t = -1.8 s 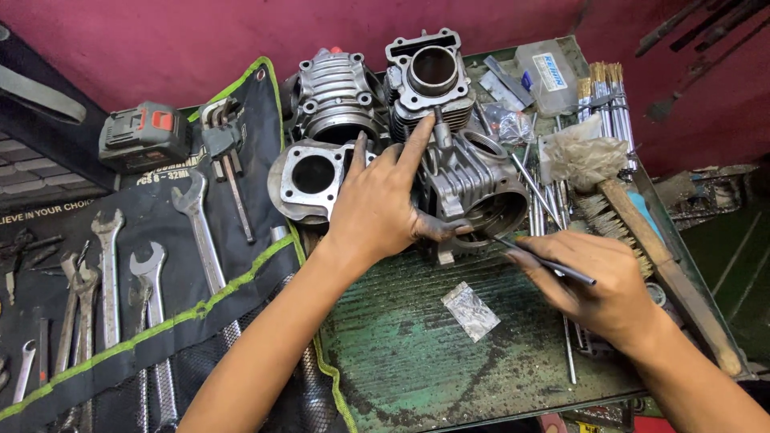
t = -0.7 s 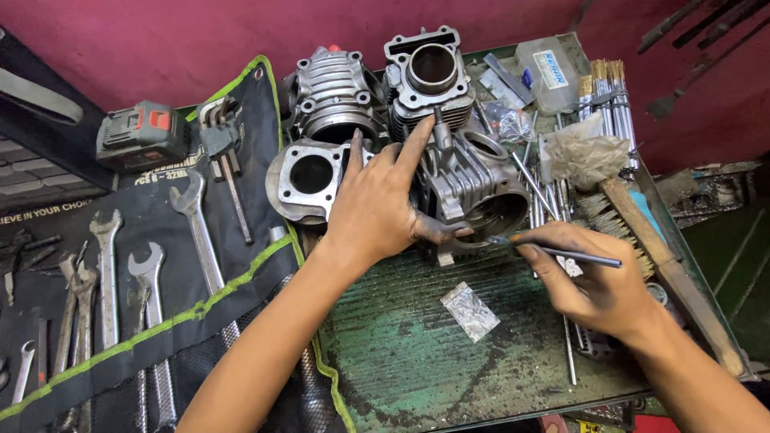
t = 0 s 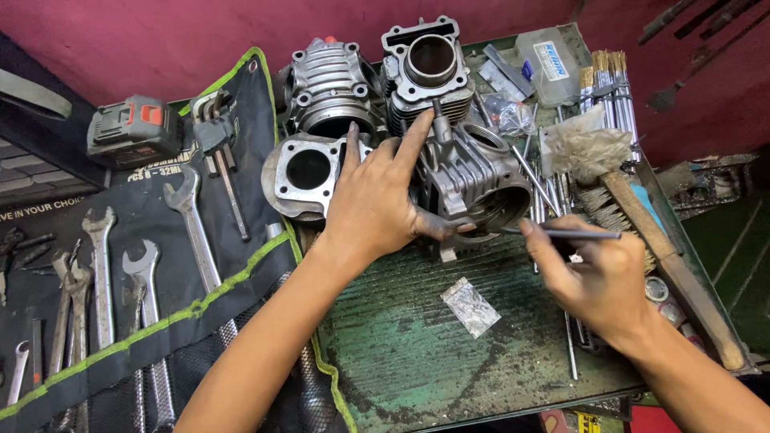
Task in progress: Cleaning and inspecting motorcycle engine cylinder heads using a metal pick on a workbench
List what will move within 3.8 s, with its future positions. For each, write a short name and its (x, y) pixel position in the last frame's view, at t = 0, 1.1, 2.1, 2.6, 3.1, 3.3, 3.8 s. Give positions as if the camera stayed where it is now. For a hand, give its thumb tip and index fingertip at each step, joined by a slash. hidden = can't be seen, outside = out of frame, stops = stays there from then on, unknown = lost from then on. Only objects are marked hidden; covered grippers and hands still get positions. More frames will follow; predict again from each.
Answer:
slender metal pick: (561, 233) (551, 254) (539, 259) (535, 270) (558, 258) (553, 244) (547, 257)
left hand: (467, 235)/(424, 109) (451, 244)/(434, 112) stops
right hand: (527, 232)/(541, 255) (525, 261)/(506, 243) (507, 251)/(519, 255) (520, 274)/(502, 253) (526, 260)/(521, 252) (519, 253)/(518, 243) (506, 244)/(537, 268)

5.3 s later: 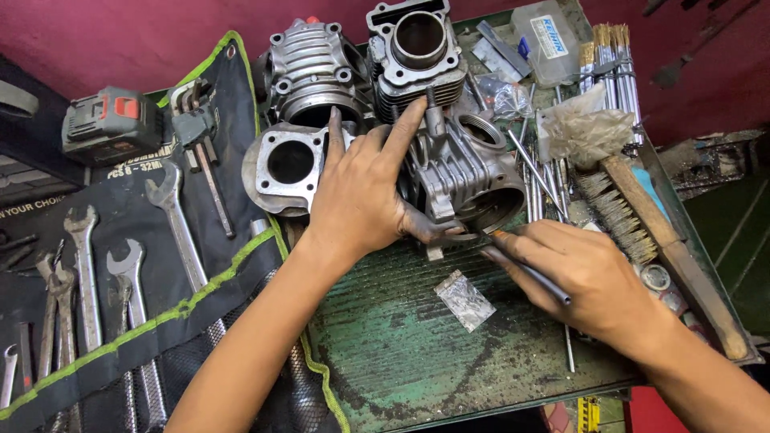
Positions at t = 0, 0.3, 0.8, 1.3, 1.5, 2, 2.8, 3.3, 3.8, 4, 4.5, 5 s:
slender metal pick: (527, 268) (541, 260) (542, 247) (524, 252) (516, 245) (525, 254) (536, 245) (521, 243) (528, 245) (542, 232) (541, 236) (529, 239)
left hand: (443, 247)/(419, 99) (446, 251)/(422, 102) (444, 251)/(420, 102) (439, 253)/(424, 104) (444, 261)/(436, 114) (444, 256)/(431, 109) (450, 249)/(421, 103) (451, 260)/(433, 114) (444, 249)/(419, 107) (442, 249)/(422, 105) (443, 240)/(410, 99) (442, 243)/(413, 105)
right hand: (496, 260)/(500, 250) (495, 241)/(526, 264) (494, 235)/(523, 250) (494, 254)/(492, 239) (489, 251)/(495, 247) (498, 257)/(494, 236) (503, 246)/(495, 231) (492, 247)/(494, 241) (498, 251)/(489, 232) (501, 236)/(498, 227) (507, 239)/(503, 223) (498, 245)/(491, 229)

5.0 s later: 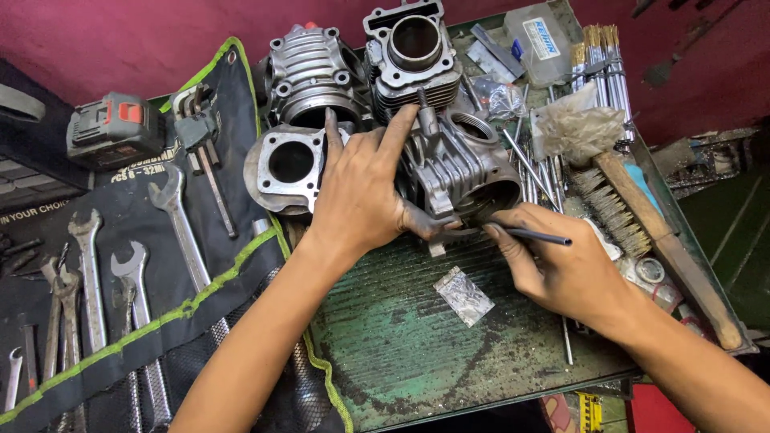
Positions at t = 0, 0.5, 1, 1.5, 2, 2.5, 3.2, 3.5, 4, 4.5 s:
slender metal pick: (523, 232) (529, 230) (569, 228) (561, 232) (542, 231) (540, 231) (542, 234) (545, 234) (571, 237) (536, 237)
left hand: (439, 237)/(408, 105) (437, 242)/(411, 108) (440, 242)/(404, 111) (439, 241)/(406, 111) (453, 208)/(407, 117) (438, 247)/(408, 114) stops
right hand: (493, 238)/(487, 223) (497, 237)/(492, 224) (530, 214)/(526, 201) (525, 214)/(523, 207) (501, 233)/(502, 227) (497, 235)/(496, 223) (499, 232)/(501, 235) (503, 235)/(506, 232) (524, 220)/(525, 211) (496, 244)/(496, 232)

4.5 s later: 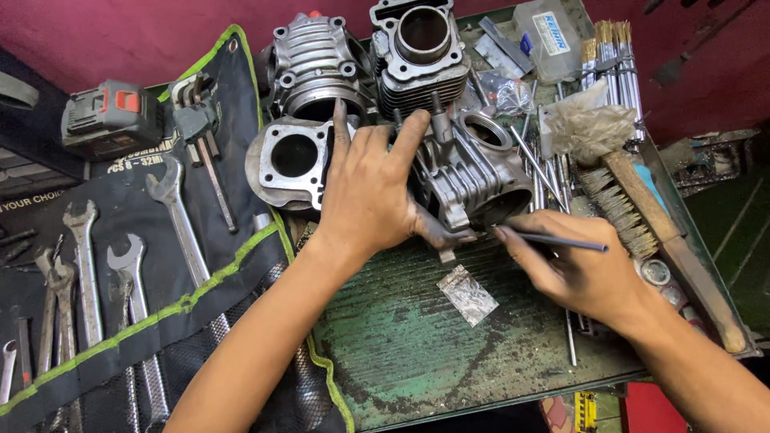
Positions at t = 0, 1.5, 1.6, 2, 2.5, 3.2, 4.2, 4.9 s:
finned aluminium cylinder head: (474, 176) (476, 182) (476, 182) (478, 181) (493, 163) (499, 164) (474, 156) (472, 156)
slender metal pick: (546, 238) (542, 237) (542, 238) (552, 233) (613, 216) (609, 215) (688, 220) (582, 232)
left hand: (451, 250)/(421, 113) (457, 259)/(427, 123) (459, 260)/(428, 122) (459, 257)/(430, 123) (503, 223)/(466, 67) (510, 206)/(484, 78) (502, 181)/(447, 75) (488, 179)/(447, 80)
right hand: (505, 244)/(505, 232) (498, 239)/(513, 244) (500, 241)/(513, 246) (508, 236)/(517, 240) (568, 198)/(580, 212) (568, 204)/(570, 208) (625, 201)/(626, 188) (564, 232)/(559, 208)

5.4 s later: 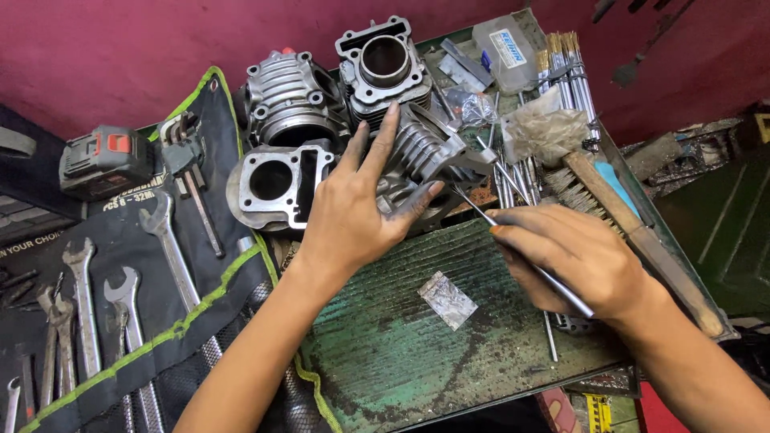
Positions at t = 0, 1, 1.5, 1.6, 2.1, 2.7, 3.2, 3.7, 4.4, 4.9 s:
finned aluminium cylinder head: (420, 165) (420, 167) (422, 168) (422, 168) (435, 170) (434, 172) (430, 171) stops
slender metal pick: (522, 249) (500, 221) (486, 206) (505, 198) (485, 200) (479, 202) (479, 190) (476, 197) (512, 202) (481, 191)
left hand: (436, 193)/(392, 106) (435, 193)/(393, 106) (441, 195)/(394, 107) (441, 197)/(397, 108) (452, 208)/(412, 119) (454, 212)/(412, 121) (447, 203)/(407, 116) (443, 199)/(399, 111) stops
right hand: (511, 258)/(501, 231) (488, 230)/(478, 195) (479, 209)/(479, 192) (488, 201)/(483, 186) (484, 218)/(483, 195) (486, 221)/(478, 197) (496, 216)/(477, 190) (489, 218)/(478, 192) (488, 207)/(483, 176) (486, 211)/(482, 190)

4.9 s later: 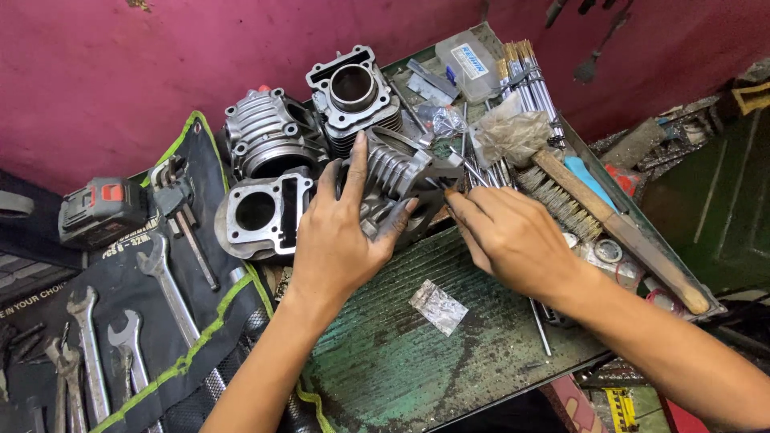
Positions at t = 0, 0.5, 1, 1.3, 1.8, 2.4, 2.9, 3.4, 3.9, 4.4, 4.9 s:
right hand: (458, 216)/(452, 197) (463, 210)/(449, 194) (468, 218)/(451, 198) (467, 219)/(447, 198) (475, 225)/(452, 208) (477, 223)/(455, 206) (475, 225)/(452, 203) (480, 226)/(456, 203) (487, 219)/(459, 205) (479, 226)/(449, 208) (468, 222)/(448, 208)

